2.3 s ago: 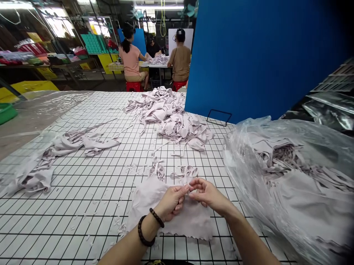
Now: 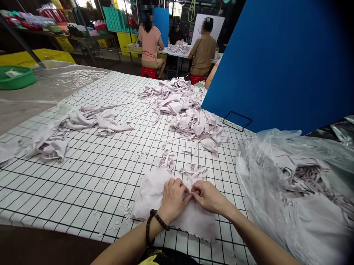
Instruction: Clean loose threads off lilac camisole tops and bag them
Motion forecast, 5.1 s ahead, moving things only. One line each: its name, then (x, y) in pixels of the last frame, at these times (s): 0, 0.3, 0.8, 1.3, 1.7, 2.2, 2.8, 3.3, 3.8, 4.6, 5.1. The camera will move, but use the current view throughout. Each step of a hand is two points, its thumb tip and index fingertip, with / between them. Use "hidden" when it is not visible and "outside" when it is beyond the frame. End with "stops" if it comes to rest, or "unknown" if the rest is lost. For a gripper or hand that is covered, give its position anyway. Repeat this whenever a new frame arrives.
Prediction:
lilac camisole top: (181, 213) (181, 214) (180, 215) (180, 214) (177, 206) (172, 202) (171, 204) (165, 204) (164, 208) (159, 208) (153, 209)
left hand: (191, 196)/(188, 194) (190, 196)/(188, 195) (191, 196)/(188, 195) (192, 197)/(189, 194) (179, 188)/(179, 182) (167, 179)/(168, 173) (166, 180)/(167, 172) (162, 175)/(169, 172) (162, 168)/(170, 168) (166, 189)/(162, 184) (166, 188)/(161, 186)
right hand: (195, 192)/(194, 196) (195, 193)/(196, 200) (195, 194)/(194, 199) (201, 190)/(196, 191) (171, 161)/(173, 165) (165, 157)/(168, 155) (181, 145)/(184, 145) (176, 155)/(171, 155) (169, 179)/(168, 177) (164, 182)/(168, 182) (164, 185)/(167, 186)

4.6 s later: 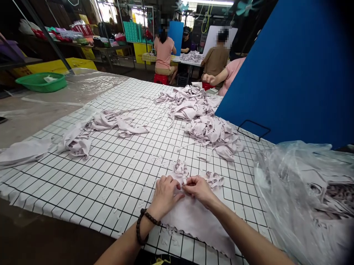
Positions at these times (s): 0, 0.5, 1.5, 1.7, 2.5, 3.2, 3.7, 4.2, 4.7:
lilac camisole top: (190, 212) (187, 213) (187, 212) (169, 216) stops
lilac camisole top: (131, 128) (131, 128) (131, 128) (131, 128) (138, 131) (152, 160) (150, 163) (150, 163) (144, 160)
left hand: (183, 195)/(179, 189) (183, 193)/(178, 191) (184, 196)/(177, 190) (185, 199)/(178, 191) (130, 138)/(130, 133) (124, 184)/(130, 180) (140, 175)/(140, 169) (124, 165)/(127, 164) (116, 156)/(115, 155)
right hand: (183, 187)/(187, 187) (182, 190)/(185, 192) (183, 167)/(187, 169) (184, 162)/(185, 160) (185, 170)/(185, 171) (173, 143)/(173, 145) (163, 158)/(161, 160) (170, 144)/(167, 141) (160, 160)/(160, 165)

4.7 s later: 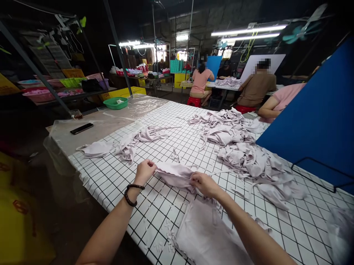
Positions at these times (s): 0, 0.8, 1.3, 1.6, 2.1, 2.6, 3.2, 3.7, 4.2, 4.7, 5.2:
lilac camisole top: (176, 176) (162, 192) (161, 200) (167, 206) (166, 198) (173, 200) (169, 189) (168, 190) (176, 182) (182, 173) (188, 159)
left hand: (155, 166)/(154, 166) (145, 164)/(146, 162) (139, 190)/(140, 183) (154, 185)/(165, 178) (161, 188)/(170, 178) (156, 193)/(155, 185) (151, 199)/(149, 194) (162, 180)/(168, 171) (161, 169)/(158, 168) (155, 175)/(150, 171) (162, 163)/(153, 161)
right hand: (193, 181)/(192, 186) (182, 231)/(181, 226) (182, 210)/(175, 212) (173, 197)/(172, 190) (180, 192)/(178, 184) (197, 191)/(194, 189) (194, 196)/(191, 193) (181, 182)/(180, 182) (192, 192)/(192, 184) (207, 170)/(209, 172) (228, 151)/(226, 153)

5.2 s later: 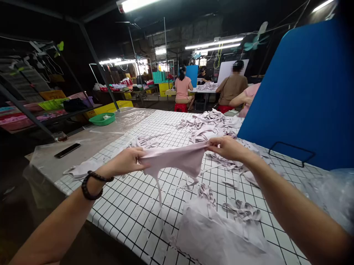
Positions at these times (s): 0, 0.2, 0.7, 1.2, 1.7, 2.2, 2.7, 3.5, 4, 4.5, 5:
lilac camisole top: (174, 160) (170, 168) (190, 171) (185, 171) (190, 154) (192, 156) (202, 155) (244, 143) (240, 152) (229, 221) (229, 246)
left hand: (151, 168)/(144, 168) (134, 193)/(132, 186) (166, 205)/(159, 196) (159, 165)/(148, 161) (164, 152)/(163, 146) (166, 150)/(159, 149) (173, 136)/(175, 130) (210, 129)/(209, 125) (208, 137)/(209, 133) (193, 205)/(199, 211) (184, 239)/(192, 241)
right hand: (207, 147)/(207, 149) (211, 149)/(212, 154) (220, 138)/(216, 141) (235, 153)/(229, 154) (229, 149)/(232, 152) (229, 141)/(228, 141) (241, 154)/(241, 154) (291, 138)/(294, 136) (284, 148)/(286, 149) outside/(275, 264) outside

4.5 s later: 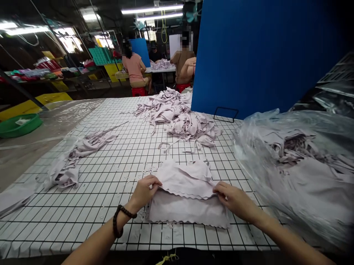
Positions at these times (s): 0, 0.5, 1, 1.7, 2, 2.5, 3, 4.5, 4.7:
lilac camisole top: (185, 181) (187, 199) (184, 195) (186, 197) (186, 198) (187, 198) (184, 197) (189, 197) (190, 197)
left hand: (155, 183)/(161, 185) (151, 214)/(159, 211) (207, 217)/(215, 209) (158, 195)/(154, 187) (158, 195)/(153, 189) (157, 195)/(151, 192) (211, 192)/(210, 188) (202, 183)/(197, 176) (203, 184)/(199, 177)
right hand: (220, 192)/(215, 194) (228, 219)/(219, 215) (216, 197)/(204, 194) (222, 199)/(225, 203) (219, 201)/(224, 206) (222, 196)/(226, 197) (202, 149)/(203, 146) (204, 180)/(201, 184) (205, 181)/(204, 186)

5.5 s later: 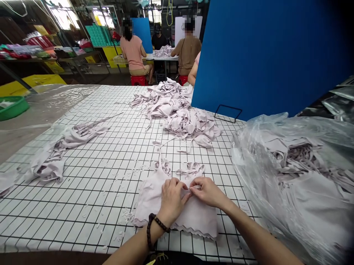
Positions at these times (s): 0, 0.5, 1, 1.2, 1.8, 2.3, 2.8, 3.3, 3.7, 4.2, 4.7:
lilac camisole top: (178, 205) (177, 207) (177, 207) (178, 206) (174, 201) (171, 199) (169, 205) (172, 206) (173, 207) (172, 207) (173, 204)
left hand: (190, 193)/(186, 189) (189, 193)/(187, 192) (191, 194)/(187, 193) (189, 195)/(186, 187) (171, 188)/(173, 183) (163, 181)/(168, 181) (154, 177)/(163, 178) (166, 188)/(166, 192) (163, 189)/(160, 187) (162, 189)/(161, 190) (151, 188)/(145, 182)
right hand: (193, 187)/(191, 191) (192, 190)/(192, 194) (196, 190)/(195, 193) (201, 178)/(193, 176) (158, 151)/(162, 152) (155, 140)/(157, 140) (165, 170)/(160, 170) (166, 188)/(167, 189) (164, 183)/(164, 187) (164, 186)/(165, 189) (182, 165)/(177, 162)

